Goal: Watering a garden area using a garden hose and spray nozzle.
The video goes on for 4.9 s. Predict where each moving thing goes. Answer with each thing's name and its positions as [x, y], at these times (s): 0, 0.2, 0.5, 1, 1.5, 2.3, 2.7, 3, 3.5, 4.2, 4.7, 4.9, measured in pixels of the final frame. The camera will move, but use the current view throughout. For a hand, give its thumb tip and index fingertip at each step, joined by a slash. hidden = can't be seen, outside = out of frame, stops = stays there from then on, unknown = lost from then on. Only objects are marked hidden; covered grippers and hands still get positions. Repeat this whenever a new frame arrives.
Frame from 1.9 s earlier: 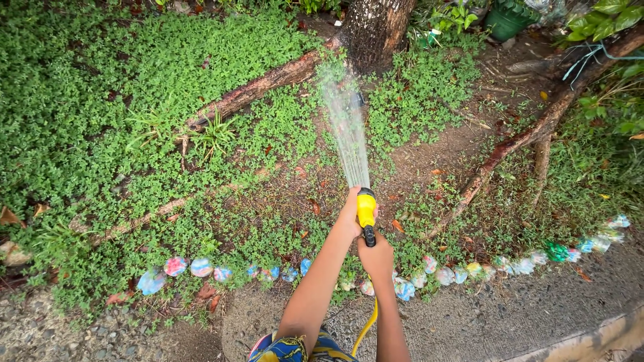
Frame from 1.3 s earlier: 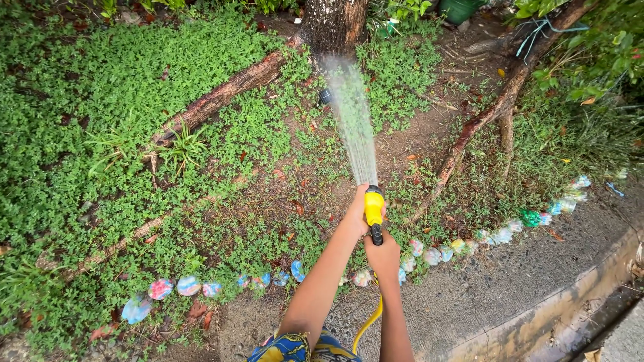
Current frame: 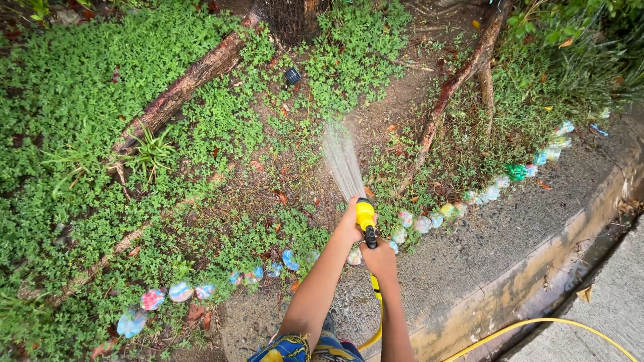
yellow and black garden hose spray nozzle: [365, 217] [365, 221] [382, 223] [439, 229] [437, 252] [312, 246] [234, 260] [198, 274] [292, 232] [290, 213] [189, 251] [156, 265]
left hand: [355, 193]/[372, 208] [355, 197]/[371, 213] [371, 202]/[391, 219] [433, 203]/[452, 225] [432, 225]/[449, 249] [293, 231]/[315, 235] [208, 250]/[234, 247] [173, 266]/[201, 260] [272, 217]/[292, 220] [268, 187]/[289, 192] [153, 230]/[186, 229] [113, 247]/[147, 240]
right hand: [363, 243]/[369, 246] [363, 246]/[369, 250] [377, 249]/[388, 253] [433, 254]/[440, 257] [431, 275]/[437, 282] [317, 267]/[325, 276] [243, 281]/[254, 279] [214, 294]/[227, 289] [298, 257]/[305, 263] [290, 244]/[298, 242] [198, 283]/[206, 275] [169, 296]/[179, 285]

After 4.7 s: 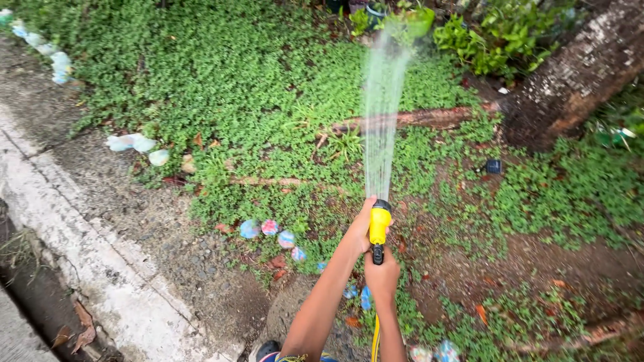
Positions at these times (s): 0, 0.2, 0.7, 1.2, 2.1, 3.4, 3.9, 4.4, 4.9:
yellow and black garden hose spray nozzle: [379, 226] [356, 217] [345, 208] [338, 200] [419, 231] [351, 201] [308, 186] [289, 169] [277, 129]
left hand: [373, 195]/[388, 211] [346, 186]/[362, 198] [335, 178]/[351, 191] [333, 169]/[347, 182] [422, 195]/[436, 221] [346, 170]/[360, 188] [299, 155]/[315, 171] [279, 140]/[295, 153] [269, 103]/[283, 116]
right hand: [369, 251]/[375, 251] [348, 241]/[355, 241] [334, 231]/[341, 233] [328, 223]/[335, 224] [400, 250]/[409, 253] [340, 225]/[349, 221] [300, 211]/[309, 206] [281, 191]/[289, 187] [269, 149]/[276, 145]

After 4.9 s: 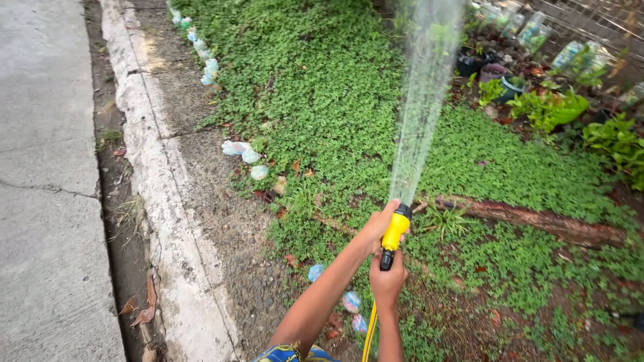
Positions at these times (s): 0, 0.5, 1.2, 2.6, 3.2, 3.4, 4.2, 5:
yellow and black garden hose spray nozzle: [395, 232] [368, 188] [332, 145] [300, 159] [297, 153] [298, 153] [304, 166] [324, 210]
left hand: [397, 201]/[406, 219] [372, 161]/[378, 178] [337, 122]/[343, 137] [315, 146]/[312, 161] [309, 141]/[307, 155] [310, 141]/[308, 154] [312, 154]/[314, 167] [340, 198]/[336, 213]
right hand: [377, 252]/[386, 250] [352, 204]/[360, 205] [318, 157]/[327, 157] [281, 160]/[287, 165] [279, 155]/[285, 160] [281, 154]/[287, 160] [289, 169]/[297, 171] [305, 209]/[308, 216]

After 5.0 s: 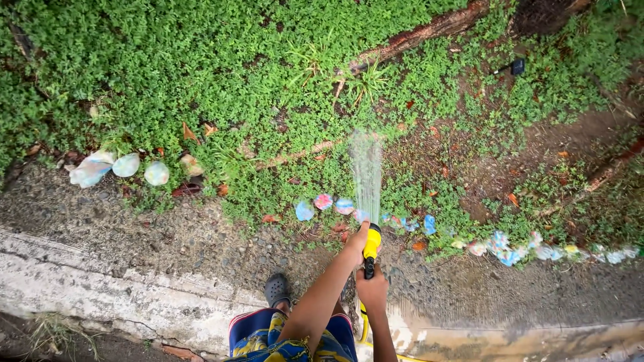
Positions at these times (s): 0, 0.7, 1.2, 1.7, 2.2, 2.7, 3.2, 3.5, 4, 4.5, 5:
yellow and black garden hose spray nozzle: [371, 246] [314, 234] [312, 272] outside outside outside outside outside outside outside outside
left hand: [367, 216]/[377, 234] [295, 210]/[316, 221] [290, 249]/[315, 254] [345, 357]/outside outside outside outside outside outside outside outside
right hand: [362, 269]/[369, 270] [316, 262]/[324, 255] [317, 299]/[324, 293] outside outside outside outside outside outside outside outside

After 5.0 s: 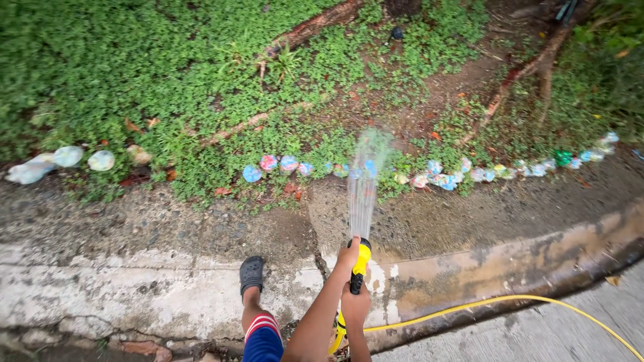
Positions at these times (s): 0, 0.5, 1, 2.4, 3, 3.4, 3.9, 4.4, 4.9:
yellow and black garden hose spray nozzle: [360, 261] [284, 218] [306, 169] [358, 71] [341, 68] [297, 56] [261, 41] [243, 33] [237, 19]
left hand: [359, 231]/[365, 252] [268, 194]/[289, 209] [303, 146]/[311, 165] [351, 52]/[362, 67] [331, 46]/[346, 61] [283, 37]/[300, 49] [244, 22]/[263, 34] [223, 14]/[244, 24] outside/[234, 6]
right hand: [347, 282]/[351, 282] [278, 242]/[286, 233] [293, 186]/[301, 187] [350, 85]/[356, 86] [337, 83]/[343, 81] [295, 73]/[302, 69] [261, 60]/[268, 58] [245, 53]/[252, 49] [239, 40]/[244, 37]

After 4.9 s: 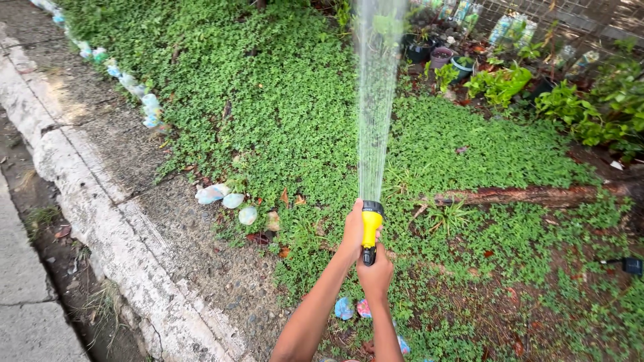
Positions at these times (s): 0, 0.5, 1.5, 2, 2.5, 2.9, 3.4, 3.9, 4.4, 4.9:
yellow and black garden hose spray nozzle: [371, 228] [370, 221] [350, 165] [319, 130] [298, 123] [282, 125] [268, 119] [254, 99] [236, 94] [220, 105]
left hand: [358, 200]/[376, 215] [358, 192]/[376, 208] [340, 141]/[355, 155] [307, 107]/[321, 118] [284, 105]/[298, 113] [269, 105]/[282, 114] [255, 100]/[267, 109] [238, 78]/[251, 87] [224, 72]/[234, 81] [211, 89]/[223, 100]
right hand: [360, 250]/[370, 247] [361, 243]/[370, 239] [343, 183]/[351, 179] [314, 147]/[321, 140] [292, 139]/[298, 133] [278, 139]/[284, 134] [264, 136]/[270, 129] [249, 116]/[257, 109] [233, 109]/[242, 98] [215, 117]/[221, 116]

